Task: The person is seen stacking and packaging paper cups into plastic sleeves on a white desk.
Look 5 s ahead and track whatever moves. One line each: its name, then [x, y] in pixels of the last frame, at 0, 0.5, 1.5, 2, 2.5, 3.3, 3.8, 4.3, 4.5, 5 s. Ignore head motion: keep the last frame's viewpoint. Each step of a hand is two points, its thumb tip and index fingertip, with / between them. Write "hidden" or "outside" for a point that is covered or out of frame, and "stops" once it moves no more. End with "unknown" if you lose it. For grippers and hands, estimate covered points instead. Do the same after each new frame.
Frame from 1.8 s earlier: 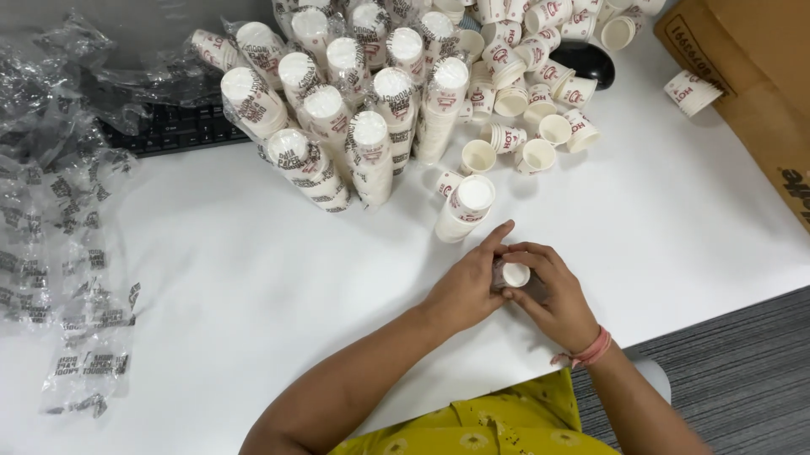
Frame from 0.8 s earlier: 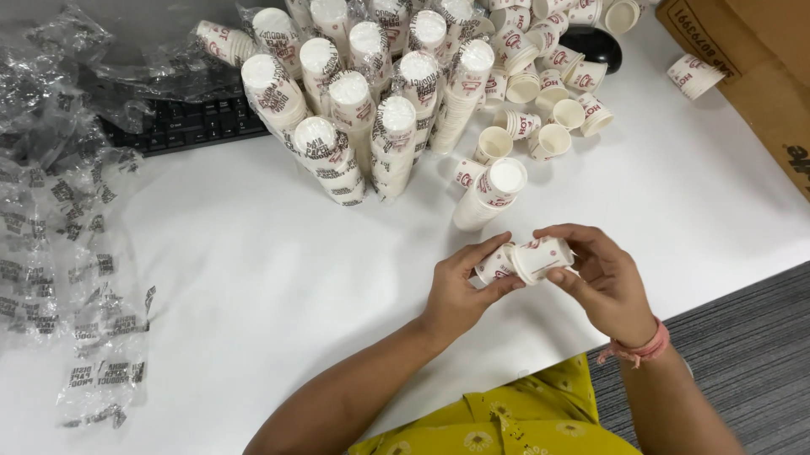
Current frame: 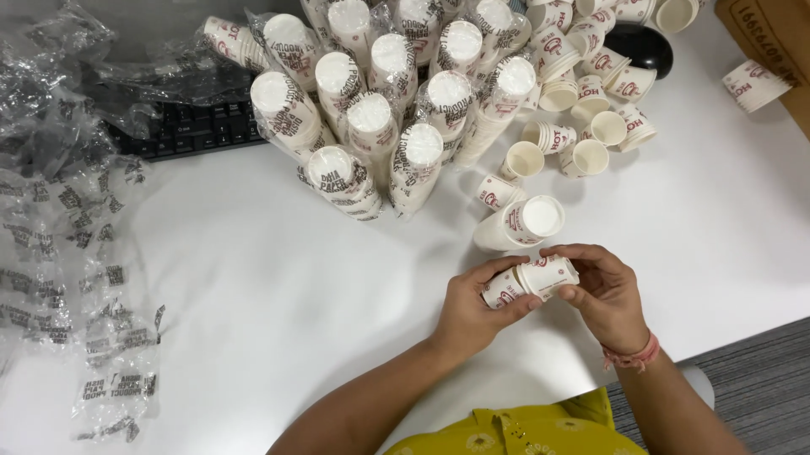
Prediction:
tall stack of paper cups: [520, 224] [520, 224] [509, 239] [450, 297] [388, 338] stops
short stack of white paper cups: [548, 277] [550, 283] [545, 232] hidden hidden hidden hidden hidden hidden hidden
white paper cup with red print: [505, 289] [517, 305] hidden hidden hidden hidden hidden hidden hidden hidden
clear printed plastic sleeve: hidden hidden hidden [60, 441] [63, 406] outside outside [424, 380] [456, 344] [428, 300]
left hand: [536, 303]/[527, 264] [544, 324]/[514, 263] [505, 273]/[476, 213] [322, 333]/[324, 305] [30, 419]/[38, 411] [319, 442]/[360, 381] outside/[297, 360] [294, 405]/[293, 382] [326, 388]/[319, 369] [332, 364]/[334, 340]
right hand: [559, 291]/[558, 255] [561, 298]/[559, 262] [507, 260]/[551, 212] [422, 326]/[411, 290] [396, 369]/[367, 296] [410, 423]/[401, 399] [437, 452]/[410, 448] [435, 334]/[399, 314] [445, 332]/[415, 310] [432, 325]/[413, 288]

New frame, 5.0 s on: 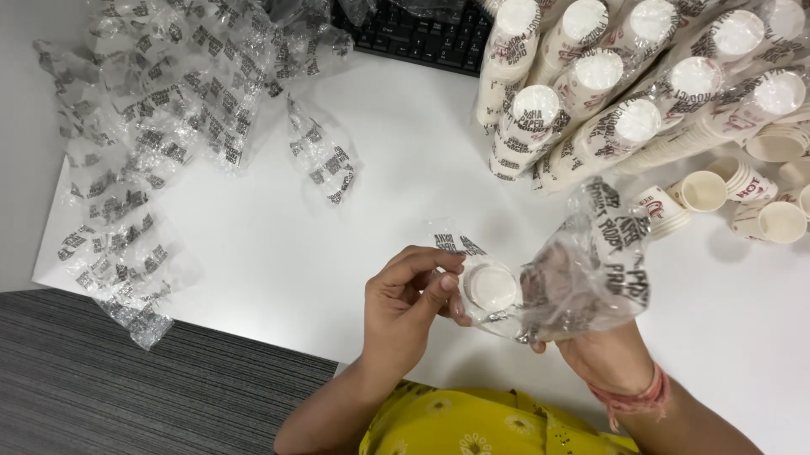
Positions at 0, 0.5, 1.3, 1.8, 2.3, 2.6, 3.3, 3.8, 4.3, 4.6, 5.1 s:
tall stack of paper cups: [490, 289] [490, 289] [490, 289] [490, 289] [490, 289] [503, 272] [502, 256] [589, 293] [566, 286] [579, 324] [510, 331]
clear printed plastic sleeve: [563, 272] [523, 269] [525, 294] [512, 286] [511, 281] [501, 268] [501, 249] [589, 291] [566, 286] [579, 324] [506, 333]
left hand: [452, 276]/[461, 258] [472, 274]/[480, 266] [477, 283]/[472, 254] [469, 283]/[487, 256] [477, 298]/[477, 239] [514, 294]/[495, 247] [499, 282]/[487, 233] [515, 271]/[521, 234] [516, 228]/[540, 240] [523, 230]/[546, 246] [532, 240]/[530, 248]
right hand: [547, 299]/[544, 259] [534, 286]/[525, 272] [515, 303]/[522, 277] [515, 300]/[524, 278] [513, 296]/[523, 277] [511, 296]/[515, 280] [501, 287]/[513, 244] [530, 283]/[546, 245] [539, 271]/[567, 237] [532, 284]/[543, 234] [550, 268]/[537, 244]

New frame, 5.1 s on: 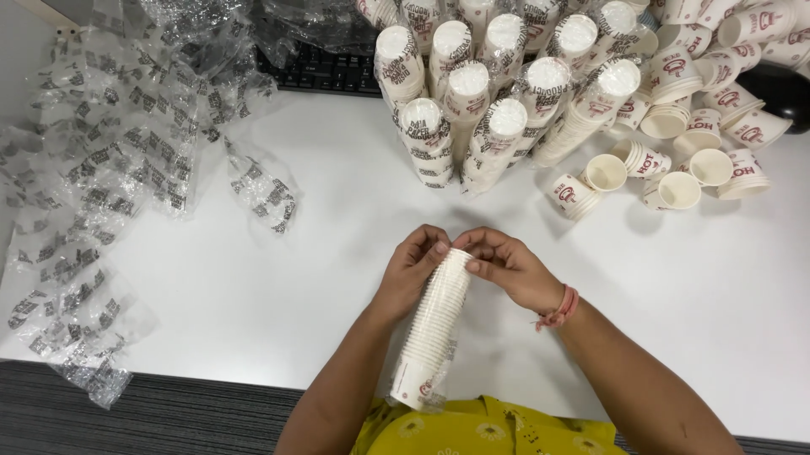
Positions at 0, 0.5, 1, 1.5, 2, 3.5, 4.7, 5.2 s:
tall stack of paper cups: [433, 329] [434, 260] [451, 218] [433, 179] [438, 169] stops
clear printed plastic sleeve: [433, 331] [431, 260] [452, 218] [433, 179] [438, 169] stops
short stack of white paper cups: [573, 196] [573, 196] [573, 196] [573, 196] [573, 196] [522, 217] [525, 221] [524, 215]
left hand: [446, 242]/[448, 248] [455, 281]/[444, 222] [455, 236]/[424, 201] [456, 219]/[417, 195] [449, 238]/[409, 210] [532, 225]/[535, 205] [536, 257]/[531, 188] [534, 252]/[528, 190]
right hand: [470, 264]/[458, 244] [478, 233]/[464, 223] [488, 247]/[484, 236] [484, 257]/[477, 248] [518, 243]/[517, 231] [565, 228]/[579, 220] [533, 252]/[548, 201] [610, 225]/[619, 187]

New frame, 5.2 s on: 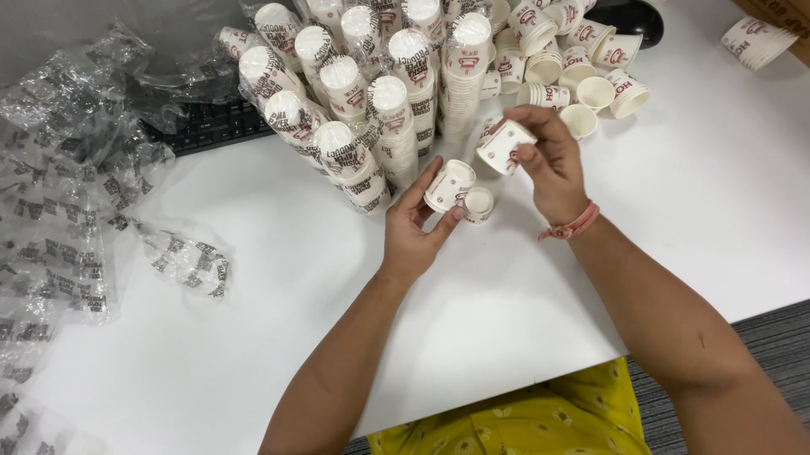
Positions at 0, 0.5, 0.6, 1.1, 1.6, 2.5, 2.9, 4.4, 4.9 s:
short stack of white paper cups: [449, 186] [440, 185] [457, 190] [482, 187] [491, 178] [475, 185] [479, 184] [468, 181] [469, 193]
left hand: [464, 211]/[438, 159] [454, 207]/[424, 160] [466, 217]/[436, 163] [469, 215]/[450, 172] [469, 210]/[453, 163] [440, 211]/[432, 179] [451, 212]/[431, 172] [444, 203]/[442, 177] [476, 219]/[448, 162]
right hand: [509, 157]/[505, 123] [472, 220]/[459, 165] [474, 218]/[462, 157] [477, 206]/[466, 158] [489, 191]/[472, 148] [460, 221]/[446, 191] [466, 216]/[472, 172] [466, 214]/[457, 165] [493, 215]/[471, 177]

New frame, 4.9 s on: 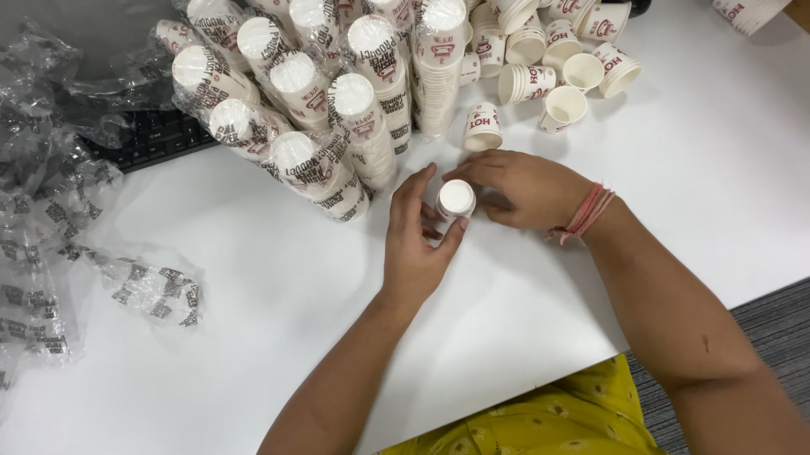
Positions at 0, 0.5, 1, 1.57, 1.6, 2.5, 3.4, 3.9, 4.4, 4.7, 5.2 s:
short stack of white paper cups: [454, 202] [464, 210] [459, 214] [467, 210] [468, 210] [478, 210] stops
white paper cups with red print: [482, 128] [490, 138] [473, 193] [474, 202] [474, 202] [474, 202] hidden hidden hidden hidden hidden
white paper cup with red print: [582, 72] [582, 72] [582, 72] [582, 72] [577, 78] [632, 134] [485, 206] [487, 203] hidden hidden hidden
short stack of HOT-printed cups: [525, 83] [525, 83] [525, 83] [525, 83] [525, 83] [525, 83] [525, 83] [494, 127] [494, 231] [484, 223] [444, 204]
left hand: [464, 224]/[431, 167] [473, 229]/[453, 185] [476, 235]/[447, 185] [471, 239]/[445, 183] [471, 238]/[445, 183] [468, 233]/[446, 184] [473, 235]/[454, 192] [457, 231]/[449, 186] [483, 274]/[447, 204] [470, 262]/[447, 209] [445, 243]/[413, 189]
right hand: [482, 218]/[456, 179] [477, 163]/[485, 138] [477, 221]/[471, 192] [546, 135]/[555, 90] [542, 139]/[550, 98] [501, 180]/[515, 162] [482, 195]/[461, 194] [507, 144]/[483, 109] [495, 262]/[481, 207] [507, 246]/[493, 189] [493, 235]/[481, 171]

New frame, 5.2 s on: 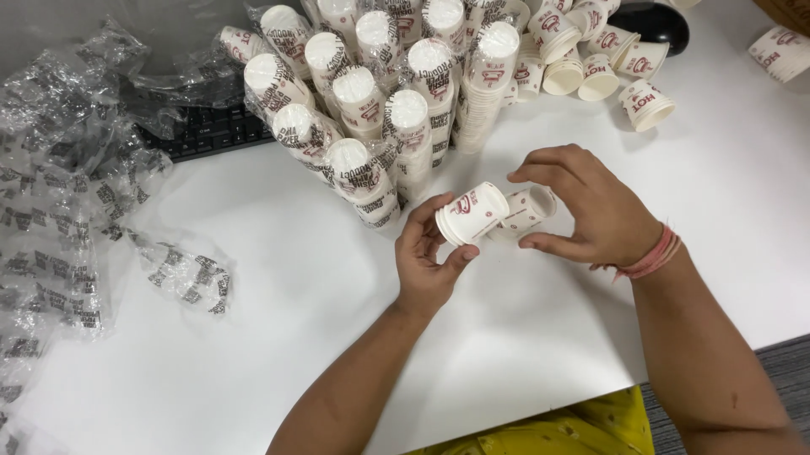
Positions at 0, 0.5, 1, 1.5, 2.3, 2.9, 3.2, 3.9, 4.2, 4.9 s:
short stack of HOT-printed cups: [472, 214] [484, 223] [480, 221] [472, 223] [496, 242] [527, 215] stops
short stack of HOT-printed cups: [645, 105] [645, 105] [645, 105] [645, 105] [645, 105] [645, 105] [645, 105] [581, 217] [514, 253] [588, 235]
left hand: [475, 250]/[446, 196] [492, 258]/[468, 203] [484, 256]/[456, 201] [486, 254]/[462, 207] [499, 268]/[461, 212] [506, 262]/[467, 199] [500, 256]/[469, 197] [511, 277]/[502, 237] [495, 275]/[503, 260] [460, 238]/[483, 249]
right hand: [524, 245]/[517, 183] [561, 231]/[562, 189] [524, 245]/[519, 180] [603, 223]/[595, 172] [504, 274]/[489, 215] [522, 237]/[506, 194] [558, 180]/[563, 125] [566, 250]/[600, 181] [519, 288]/[542, 261] [597, 257]/[627, 234]

